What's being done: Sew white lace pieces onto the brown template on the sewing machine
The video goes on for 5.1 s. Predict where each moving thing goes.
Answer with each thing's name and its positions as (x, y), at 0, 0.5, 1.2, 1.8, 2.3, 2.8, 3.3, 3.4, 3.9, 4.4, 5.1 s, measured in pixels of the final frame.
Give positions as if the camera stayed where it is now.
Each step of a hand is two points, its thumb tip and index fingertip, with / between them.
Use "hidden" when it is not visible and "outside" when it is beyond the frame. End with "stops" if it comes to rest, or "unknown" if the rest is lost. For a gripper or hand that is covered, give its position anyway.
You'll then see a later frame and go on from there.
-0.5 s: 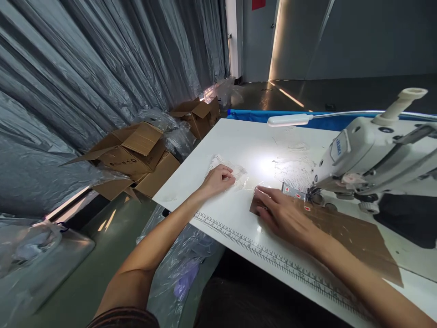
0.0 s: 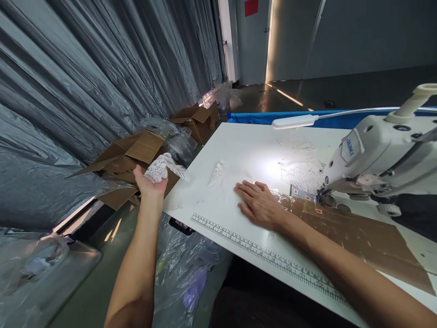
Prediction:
white lace piece: (302, 174) (302, 174) (307, 164) (307, 169) stops
white fringed lace piece: (163, 168) (265, 228) (316, 219) (319, 222) (305, 219) (299, 217) (297, 218) (298, 219) (297, 217) stops
left hand: (145, 161)/(156, 157) (285, 231)/(277, 208) (304, 186)/(307, 185) (305, 192)/(309, 190) (307, 219)/(298, 196) (299, 211)/(294, 190) (299, 214)/(294, 192) (298, 215)/(295, 193) (302, 210)/(292, 189) stops
right hand: (240, 206)/(234, 190) (279, 270)/(268, 240) (350, 217)/(349, 222) (349, 220)/(355, 227) (331, 214)/(321, 210) (331, 226)/(317, 207) (328, 229)/(312, 209) (328, 231)/(311, 214) (330, 227)/(315, 205) (335, 228)/(318, 206) (335, 241)/(313, 225)

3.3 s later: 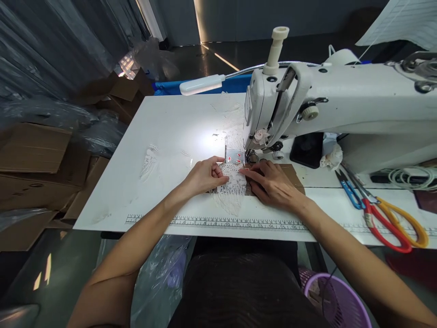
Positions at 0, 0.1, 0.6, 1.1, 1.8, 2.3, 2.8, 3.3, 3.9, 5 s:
white fringed lace piece: (232, 183) (233, 183) (231, 183) (231, 180) (232, 180) (232, 178) (233, 183) (235, 182) (236, 176) (237, 170)
left hand: (231, 180)/(227, 162) (230, 181)/(227, 162) (232, 176)/(225, 159) (231, 175)/(225, 160) (230, 177)/(225, 161) (229, 176)/(226, 161) (241, 178)/(243, 178) (240, 181)/(244, 169) (242, 175)/(247, 162) (242, 178)/(245, 169)
right hand: (252, 184)/(241, 172) (253, 186)/(241, 176) (253, 182)/(242, 168) (256, 182)/(244, 168) (257, 191)/(242, 185) (255, 193)/(241, 186) (256, 192)/(240, 185) (255, 191)/(240, 183) (255, 183)/(243, 175) (255, 181)/(245, 172)

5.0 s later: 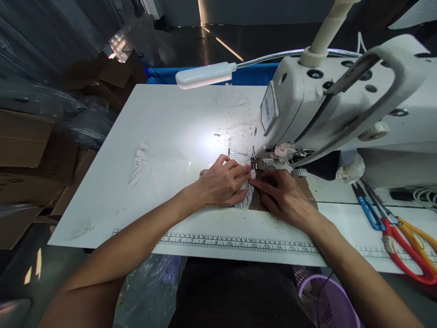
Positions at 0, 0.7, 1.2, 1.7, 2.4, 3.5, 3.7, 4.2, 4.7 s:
white fringed lace piece: (242, 179) (242, 168) (241, 171) (242, 169) (243, 167) (243, 169) (242, 166) (240, 158) (239, 151)
left hand: (248, 190)/(252, 178) (252, 183)/(250, 167) (239, 159)/(243, 154) (248, 191)/(244, 190) (249, 185)/(251, 187) (249, 194)/(247, 195) (248, 201)/(245, 196) (245, 201)/(247, 190) (247, 198)/(250, 181)
right hand: (262, 193)/(251, 182) (261, 185)/(251, 173) (268, 188)/(257, 173) (275, 195)/(264, 186) (261, 196)/(249, 187) (266, 186)/(252, 177) (267, 188)/(252, 182) (265, 184)/(252, 175) (266, 185)/(252, 174)

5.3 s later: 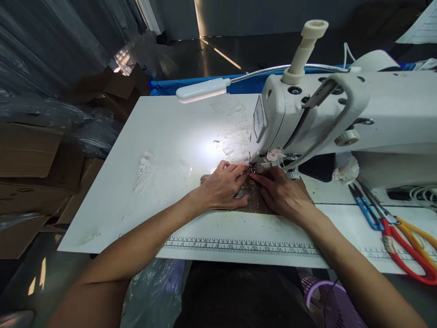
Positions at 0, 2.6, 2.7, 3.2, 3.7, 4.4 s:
white fringed lace piece: (237, 149) (237, 149) (237, 149) (237, 149) (238, 140) (239, 145)
white fringed lace piece: (155, 173) (183, 195) (235, 245) (260, 203) (262, 200) (258, 198)
left hand: (249, 196)/(249, 177) (195, 202)/(195, 196) (233, 246)/(242, 240) (240, 178)/(238, 173) (238, 149)/(242, 147) (232, 179)/(232, 170)
right hand: (261, 186)/(252, 176) (253, 295)/(238, 257) (245, 272)/(232, 229) (269, 190)/(265, 192) (274, 183)/(275, 187) (271, 178)/(278, 185)

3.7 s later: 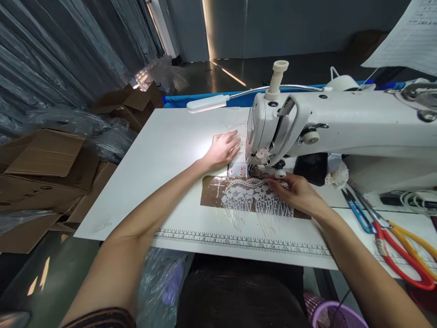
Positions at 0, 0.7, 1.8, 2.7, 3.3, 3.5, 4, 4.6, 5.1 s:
white fringed lace piece: (257, 200) (253, 199) (231, 196) (232, 193) (231, 192) (230, 193) (230, 193) (234, 194) (237, 191)
left hand: (238, 153)/(241, 152) (230, 179)/(231, 172) (232, 190)/(227, 174) (231, 187)/(226, 173) (230, 190)/(226, 173) (230, 190)/(225, 173) (228, 178)/(227, 168) (244, 194)/(246, 181) (245, 192)/(249, 178)
right hand: (269, 184)/(270, 189) (267, 180)/(274, 187) (254, 194)/(245, 184) (257, 193)/(246, 184) (256, 204)/(244, 198) (256, 204)/(243, 198) (256, 203)/(243, 198) (256, 203)/(244, 196) (256, 199)/(246, 191)

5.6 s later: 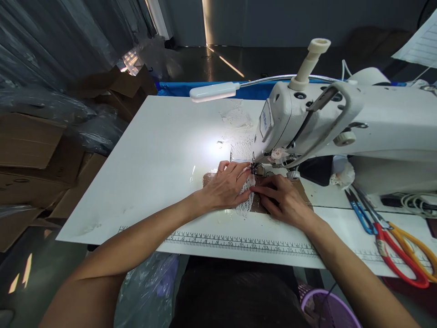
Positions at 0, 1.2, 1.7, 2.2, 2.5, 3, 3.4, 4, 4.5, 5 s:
white fringed lace piece: (243, 190) (241, 174) (240, 175) (243, 173) (242, 170) (243, 167) (243, 168) (243, 168) (241, 165) (237, 158)
left hand: (251, 191)/(252, 177) (253, 186)/(251, 172) (245, 161)/(243, 155) (249, 192)/(245, 191) (249, 187)/(246, 188) (249, 184)/(250, 185) (249, 190)/(249, 189) (250, 191)/(248, 193) (250, 199)/(249, 196) (246, 197)/(251, 187)
right hand: (262, 199)/(250, 190) (262, 188)/(253, 179) (264, 192)/(255, 178) (274, 194)/(262, 188) (254, 197)/(253, 190) (260, 196)/(248, 187) (263, 202)/(250, 197) (264, 188)/(252, 179) (264, 190)/(251, 184) (262, 186)/(252, 176)

